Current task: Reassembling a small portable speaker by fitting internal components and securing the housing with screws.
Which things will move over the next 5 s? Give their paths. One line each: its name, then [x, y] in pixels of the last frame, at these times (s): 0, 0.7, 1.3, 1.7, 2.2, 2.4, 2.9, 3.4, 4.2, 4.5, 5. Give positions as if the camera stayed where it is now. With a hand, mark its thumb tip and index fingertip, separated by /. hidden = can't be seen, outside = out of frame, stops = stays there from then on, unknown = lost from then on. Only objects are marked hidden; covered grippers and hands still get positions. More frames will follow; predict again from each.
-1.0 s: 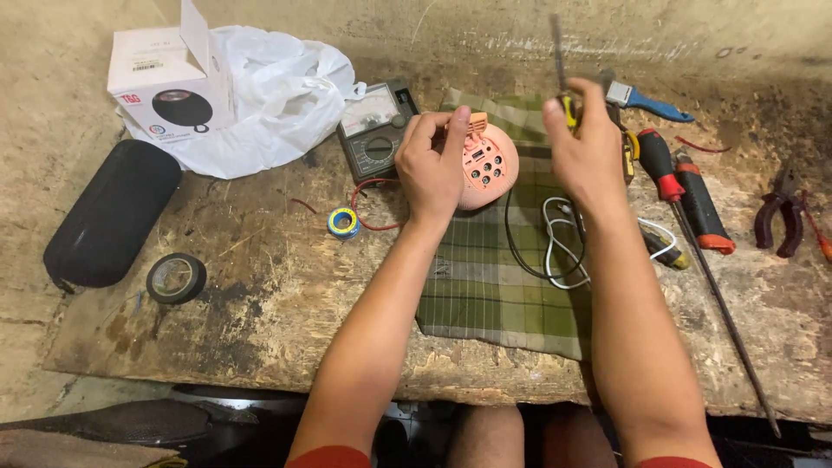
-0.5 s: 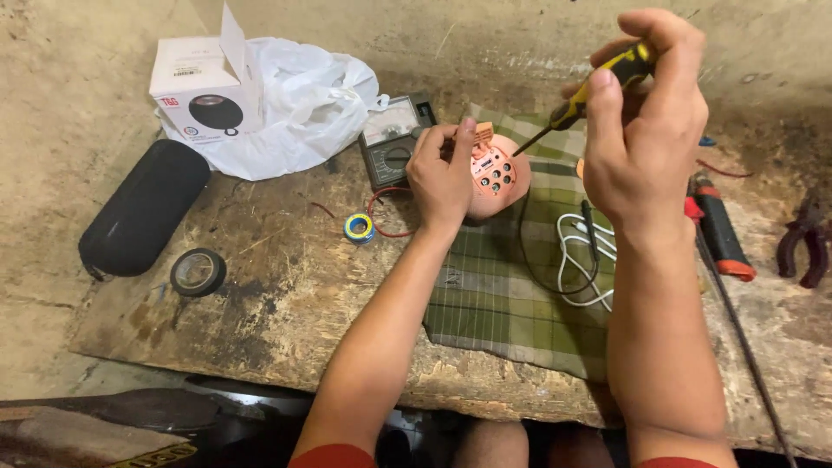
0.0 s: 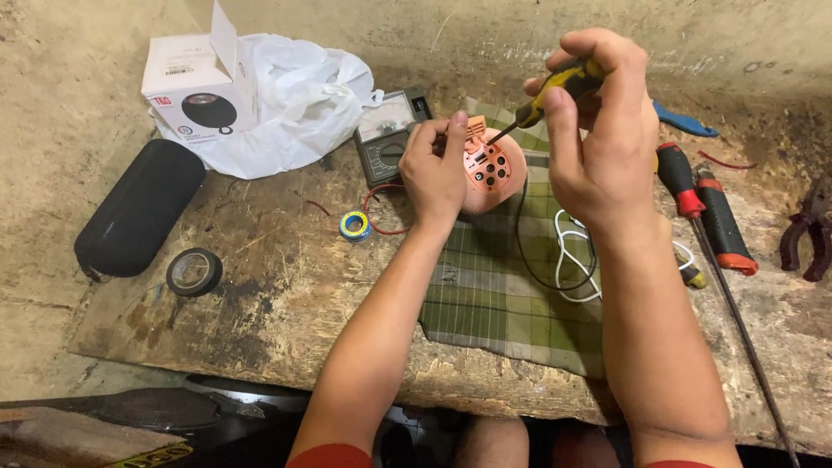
yellow and black screwdriver: [530, 113] [522, 124] [524, 124] [532, 121] [550, 110] [546, 104] [546, 99] [555, 101] [561, 101] [556, 99] [563, 102]
left hand: [460, 120]/[460, 135] [467, 123]/[465, 134] [480, 128]/[474, 137] [482, 131]/[478, 141] [516, 151]/[484, 122] [508, 159]/[475, 118] [506, 160]/[467, 103] [514, 166]/[474, 103] stops
right hand: [561, 85]/[568, 48] [526, 93]/[557, 44] [548, 86]/[555, 29] [559, 87]/[560, 36] [565, 118]/[567, 71] [559, 109]/[594, 78] [569, 85]/[571, 51] [566, 79]/[584, 54] [560, 66]/[591, 64] [561, 62]/[589, 69] [569, 64]/[596, 69]

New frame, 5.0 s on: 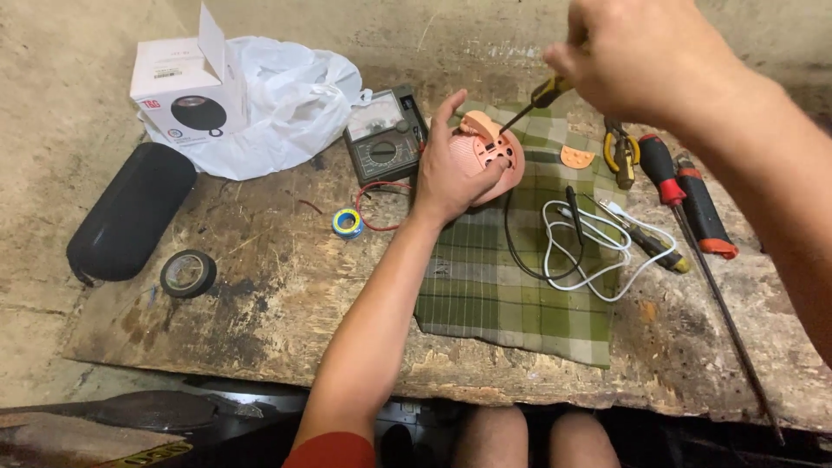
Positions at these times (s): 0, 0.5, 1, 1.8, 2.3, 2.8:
yellow and black screwdriver: [543, 94] [530, 96] [530, 92] [533, 92] [554, 104] [575, 103]
right hand: [547, 57]/[574, 61] [544, 98]/[554, 59] [533, 59]/[548, 57] [526, 43]/[578, 72] [557, 92]/[579, 91] [572, 107]/[599, 99]

